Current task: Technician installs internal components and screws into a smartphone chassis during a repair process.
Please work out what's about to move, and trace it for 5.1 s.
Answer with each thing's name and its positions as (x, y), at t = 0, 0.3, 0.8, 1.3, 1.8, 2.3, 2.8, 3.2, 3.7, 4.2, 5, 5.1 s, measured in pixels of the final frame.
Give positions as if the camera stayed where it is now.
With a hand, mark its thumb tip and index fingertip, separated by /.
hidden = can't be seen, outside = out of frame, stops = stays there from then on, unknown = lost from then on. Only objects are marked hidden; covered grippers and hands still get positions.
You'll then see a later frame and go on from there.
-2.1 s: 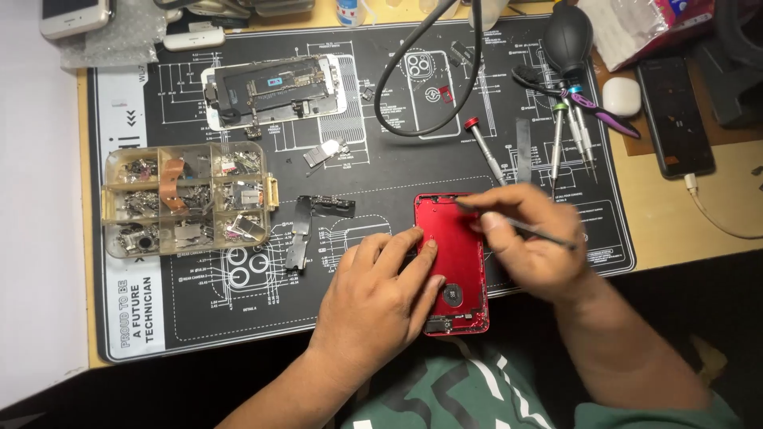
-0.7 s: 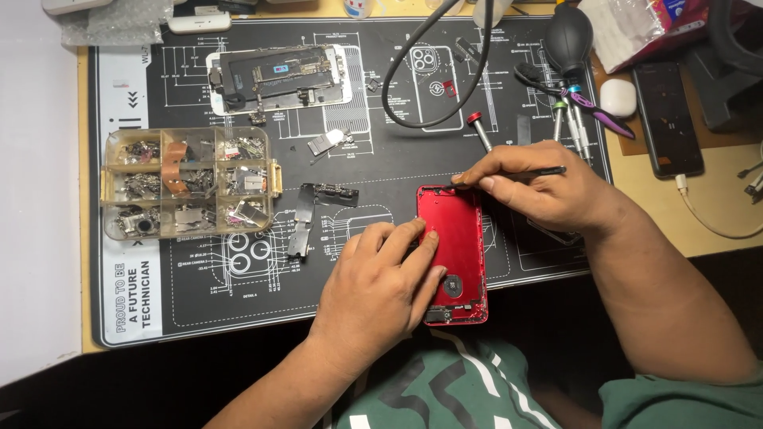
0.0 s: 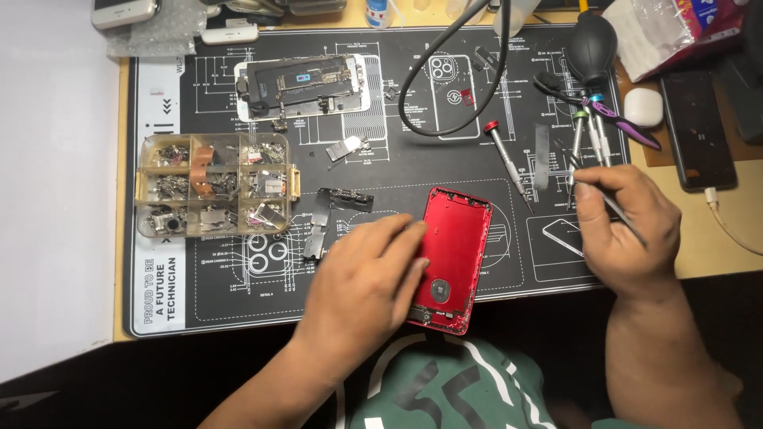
black tweezers: (610, 204) (577, 208) (549, 170) stops
black L-shaped flex cable component: (324, 207) (324, 207) (329, 198) (329, 199) (448, 205) (446, 208) (440, 208) (440, 206) (445, 199) (455, 201) (439, 205) (438, 207)
left hand: (421, 260)/(421, 228) (301, 275)/(314, 228) (338, 238)/(329, 215) (317, 252)/(327, 214) (438, 241)/(450, 229) (422, 233)/(448, 233) (423, 226)/(442, 228) (429, 232)/(440, 231) (444, 225)/(444, 214) (430, 212)/(440, 204) (435, 190)/(439, 169) (431, 182)/(430, 172)
right hand: (587, 185)/(582, 178) (556, 213)/(565, 191) (531, 218)/(538, 176) (531, 218)/(536, 178) (536, 215)/(546, 183) (537, 215)/(545, 189) (487, 233)/(478, 199) (472, 232)/(470, 197) (470, 223)/(470, 195) stops

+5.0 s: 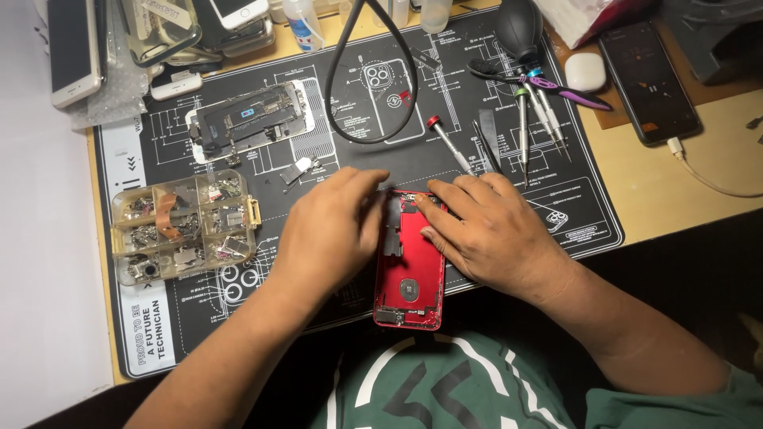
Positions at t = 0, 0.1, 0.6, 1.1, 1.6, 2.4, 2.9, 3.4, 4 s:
black L-shaped flex cable component: (395, 211) (394, 212) (399, 213) (409, 209) (419, 206) (416, 205) (406, 206) (397, 207) (396, 206)
left hand: (382, 198)/(385, 177) (379, 190)/(380, 180) (391, 196)/(395, 190) (391, 208)/(391, 219) (410, 216)/(395, 211) (410, 211)/(394, 213) (406, 208)/(400, 196) (393, 224)/(386, 214) (396, 222)/(391, 217)
right hand: (422, 224)/(421, 199) (422, 225)/(420, 200) (421, 225)/(419, 198) (434, 220)/(418, 200) (456, 231)/(438, 211) (431, 223)/(428, 198) (422, 230)/(415, 198) stops

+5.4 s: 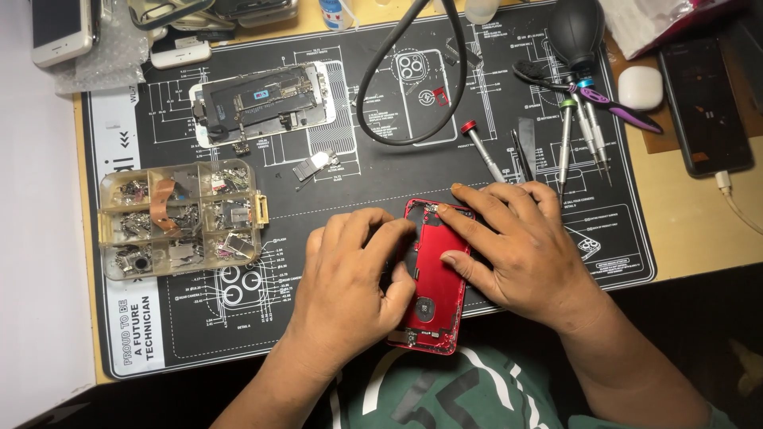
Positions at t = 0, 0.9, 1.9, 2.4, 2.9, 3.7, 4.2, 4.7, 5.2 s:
red-capped silver screwdriver: (486, 156) (486, 156) (486, 156) (486, 156) (486, 156) (486, 156) (486, 156) (488, 158) (611, 2)
left hand: (397, 269)/(408, 232) (407, 271)/(417, 218) (411, 271)/(419, 208) (412, 271)/(418, 208) (414, 269)/(428, 217) stops
right hand: (442, 254)/(442, 210) (446, 253)/(443, 210) (445, 254)/(443, 209) (443, 253)/(442, 211) (447, 255)/(440, 210) (490, 215)/(475, 197) (540, 192)/(527, 179) (485, 167)/(509, 157) outside

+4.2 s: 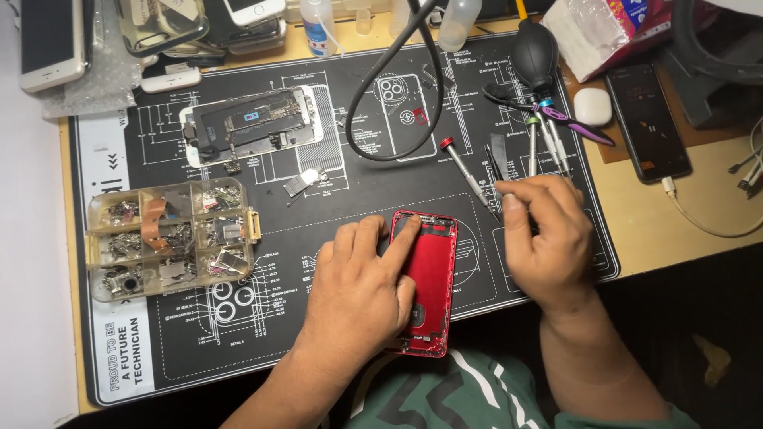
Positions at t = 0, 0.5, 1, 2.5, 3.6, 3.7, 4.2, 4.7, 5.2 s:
red-capped silver screwdriver: (470, 176) (465, 170) (561, 35) (466, 63) (470, 63) (476, 60) (529, 179) (484, 203) (478, 208)
right hand: (513, 197)/(501, 187) (463, 178)/(484, 169) (558, 14)/(565, 16) (452, 75)/(449, 72) (452, 75)/(448, 73) (454, 70)/(452, 70) (503, 190)/(497, 183) (465, 215)/(453, 212) (459, 217)/(451, 213)

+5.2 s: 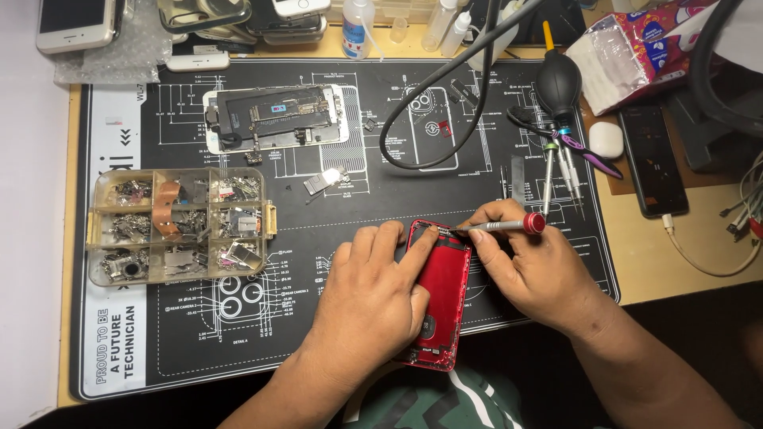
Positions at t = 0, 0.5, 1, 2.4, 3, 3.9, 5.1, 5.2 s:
black L-shaped flex cable component: (427, 236) (427, 237) (432, 241) (442, 240) stops
red-capped silver screwdriver: (501, 226) (504, 220) (558, 116) (533, 126) (526, 122) (517, 126) (540, 103) (525, 108)
left hand: (411, 285)/(429, 230) (413, 284)/(428, 231) (411, 286)/(431, 234) (439, 253)/(434, 225) (458, 176)/(454, 173) (415, 162)/(413, 163) (442, 163)/(441, 140) (432, 149)/(440, 122)
right hand: (478, 234)/(468, 229) (485, 228)/(470, 225) (533, 121)/(534, 124) (513, 129)/(519, 138) (507, 121)/(508, 129) (494, 135)/(494, 131) (513, 105)/(513, 101) (503, 108)/(504, 104)

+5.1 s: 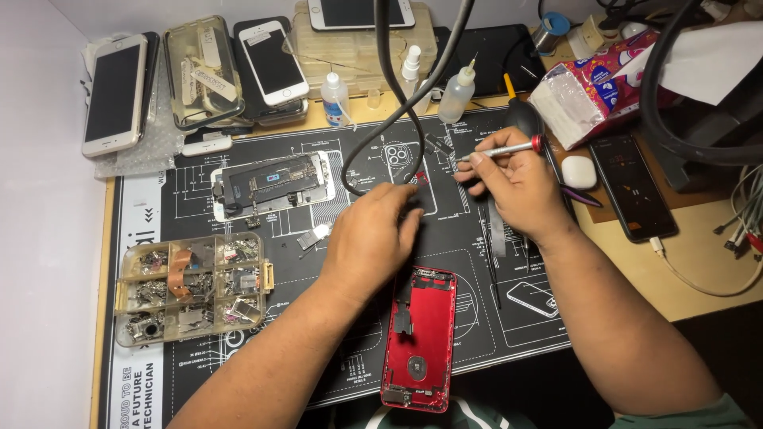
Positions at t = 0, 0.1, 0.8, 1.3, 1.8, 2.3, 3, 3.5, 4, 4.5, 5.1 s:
black L-shaped flex cable component: (405, 288) (405, 288) (405, 288) (405, 288) (405, 288) (424, 283) stops
red-capped silver screwdriver: (500, 151) (488, 156) (486, 157) (483, 157) (490, 216) (464, 246) (464, 245) (463, 250) (443, 269) (434, 265) (435, 262)
left hand: (415, 214)/(413, 193) (403, 202)/(409, 178) (397, 200)/(403, 176) (399, 203)/(404, 180) (407, 288)/(404, 285) (394, 296)/(386, 311) (392, 289)/(384, 307) stops
right hand: (475, 155)/(476, 151) (467, 159)/(470, 154) (464, 161)/(467, 155) (462, 163)/(463, 156) (467, 232)/(463, 223) (444, 262)/(449, 262) (449, 262)/(452, 264) (446, 265)/(453, 262) (432, 278)/(429, 271) (438, 267)/(414, 235) (441, 261)/(420, 235)

